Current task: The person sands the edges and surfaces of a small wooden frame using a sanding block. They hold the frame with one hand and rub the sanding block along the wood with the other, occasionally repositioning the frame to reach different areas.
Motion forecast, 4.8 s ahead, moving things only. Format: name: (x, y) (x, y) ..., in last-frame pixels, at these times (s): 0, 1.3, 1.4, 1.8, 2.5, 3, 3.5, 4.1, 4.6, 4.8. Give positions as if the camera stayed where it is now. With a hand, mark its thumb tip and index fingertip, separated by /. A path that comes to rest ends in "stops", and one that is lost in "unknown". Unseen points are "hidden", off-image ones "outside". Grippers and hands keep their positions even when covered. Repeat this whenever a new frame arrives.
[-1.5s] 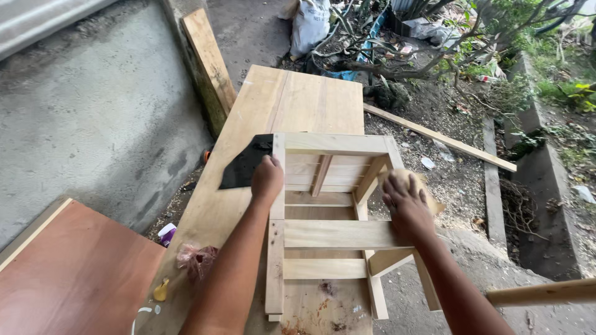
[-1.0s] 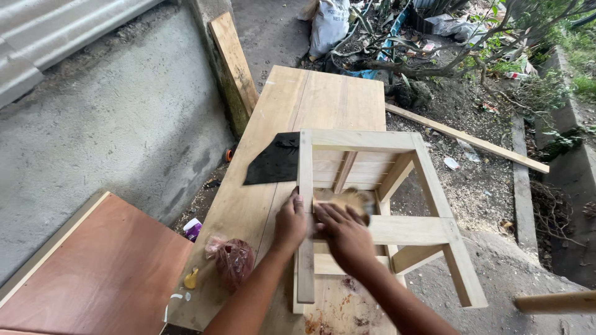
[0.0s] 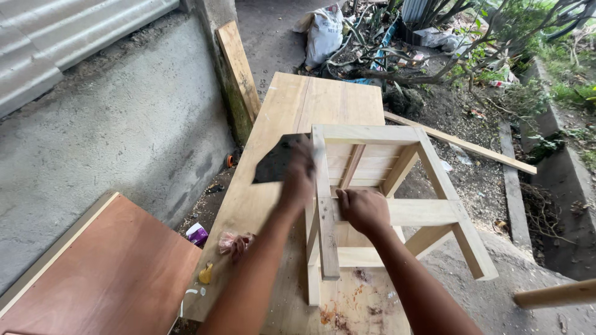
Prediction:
black sandpaper piece with tan backing: (305, 151) (319, 205) (319, 213) (303, 214) (318, 168) (316, 162) (313, 148) (316, 141) (318, 147) (319, 190)
left hand: (311, 163)/(318, 144) (319, 219)/(325, 190) (315, 225)/(325, 200) (312, 229)/(316, 202) (327, 183)/(324, 160) (318, 173)/(314, 155) (315, 155)/(305, 136) (315, 148)/(313, 134) (316, 158)/(315, 139) (319, 206)/(319, 179)
right hand: (340, 189)/(348, 206) (338, 207)/(344, 224) (338, 206)/(343, 221) (337, 202)/(344, 220) (341, 202)/(347, 219) (339, 205)/(345, 221) (335, 211)/(341, 228) (335, 212)/(341, 229) (337, 210)/(344, 227) (337, 206)/(343, 224)

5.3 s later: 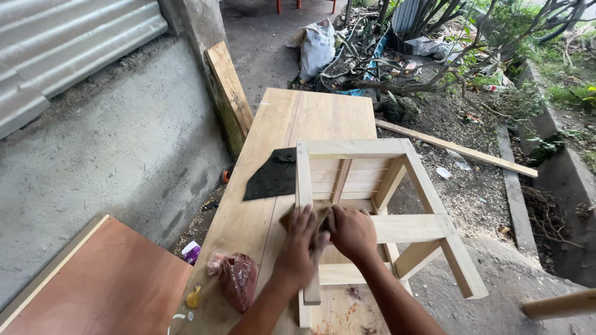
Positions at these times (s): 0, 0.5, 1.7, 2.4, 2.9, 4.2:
small wooden stool frame: (365, 208) (363, 210) (352, 205) (358, 205) (359, 206) (355, 200)
black sandpaper piece with tan backing: (305, 219) (300, 244) (281, 221) (282, 201) (289, 202) (295, 264)
left hand: (325, 234)/(314, 209) (305, 262)/(298, 228) (303, 232)/(295, 205) (299, 209)/(291, 190) (296, 210)/(286, 191) (304, 274)/(298, 246)
right hand: (327, 217)/(333, 219) (323, 223)/(329, 204) (307, 232)/(317, 201) (310, 231)/(319, 200) (309, 230)/(319, 199) (309, 225)/(319, 197)

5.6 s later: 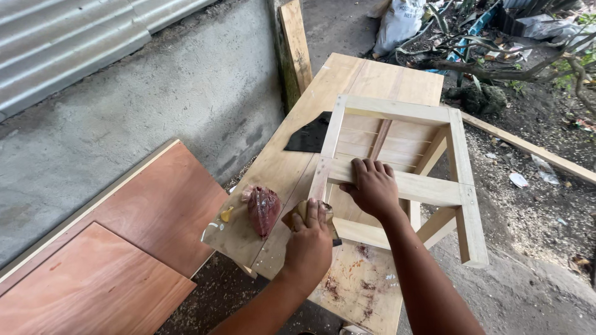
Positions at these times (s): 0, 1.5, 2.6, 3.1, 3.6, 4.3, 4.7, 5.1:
black sandpaper piece with tan backing: (313, 220) (333, 187) (333, 152) (332, 168) (322, 173) (314, 232) (317, 235) (319, 236)
left hand: (321, 226)/(322, 201) (331, 198)/(332, 181) (334, 161)/(330, 140) (333, 174)/(330, 155) (320, 176)/(326, 181) (305, 194)/(318, 199) (302, 197)/(316, 200) (300, 200)/(315, 200)

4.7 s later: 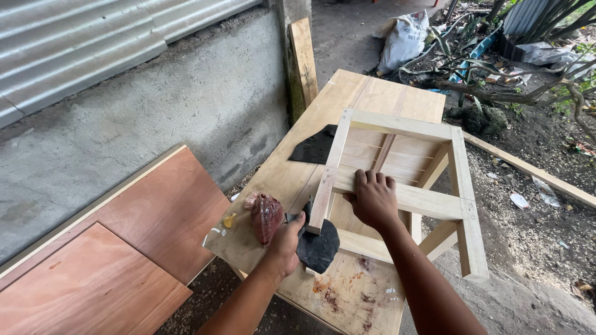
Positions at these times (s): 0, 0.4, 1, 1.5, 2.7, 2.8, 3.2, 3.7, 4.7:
black sandpaper piece with tan backing: (318, 245) (320, 246) (327, 223) (331, 219) (323, 243) (333, 220) (326, 233) (330, 225) (318, 241)
left hand: (304, 207)/(318, 210) (302, 209)/(317, 210) (304, 202)/(325, 203) (306, 198)/(330, 201) (306, 209)/(325, 210) (312, 191)/(334, 198) (311, 196)/(329, 204) (318, 188)/(326, 195) (318, 193)/(323, 203)
right hand: (345, 194)/(360, 172) (347, 195)/(362, 173) (345, 199)/(363, 174) (347, 201)/(363, 175) (350, 199)/(366, 173) (351, 199)/(367, 174) (350, 195)/(366, 171) (350, 193)/(366, 171) (397, 209)/(416, 181)

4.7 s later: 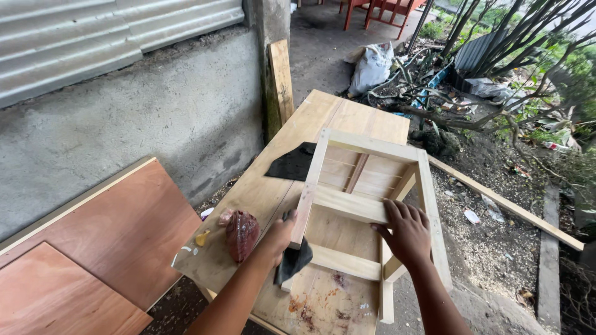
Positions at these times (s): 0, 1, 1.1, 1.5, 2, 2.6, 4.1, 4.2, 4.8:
black sandpaper piece with tan backing: (292, 258) (286, 234) (286, 239) (300, 228) (309, 206) (267, 246) (296, 212) (305, 188) (328, 200)
left hand: (294, 209)/(298, 219) (315, 220)/(293, 205) (318, 237)/(296, 205) (309, 229)/(307, 203) (311, 211)/(309, 191) (302, 232)/(296, 211) (291, 217)/(294, 204) (303, 200)/(305, 182) (362, 209)/(370, 199)
right hand: (370, 226)/(387, 198) (365, 219)/(382, 198) (364, 220)/(381, 197) (364, 221)/(381, 197) (365, 222)/(382, 200) (365, 222)/(382, 198) (365, 222)/(381, 200) (365, 221)/(379, 196) (407, 251)/(433, 214)

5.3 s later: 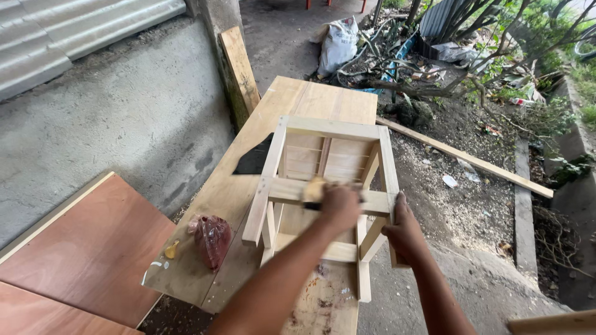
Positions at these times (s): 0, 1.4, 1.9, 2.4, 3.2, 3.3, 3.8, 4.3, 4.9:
black sandpaper piece with tan backing: (317, 193) (296, 184) (292, 185) (327, 185) (371, 193) (339, 183) (334, 181) (368, 189) (357, 190)
left hand: (354, 199)/(349, 198) (337, 200)/(349, 190) (336, 197)/(341, 194) (334, 189)/(322, 198) (374, 191)/(359, 196) (345, 189)/(333, 194) (346, 190)/(335, 195) (375, 191)/(358, 194) (369, 194)/(353, 192)

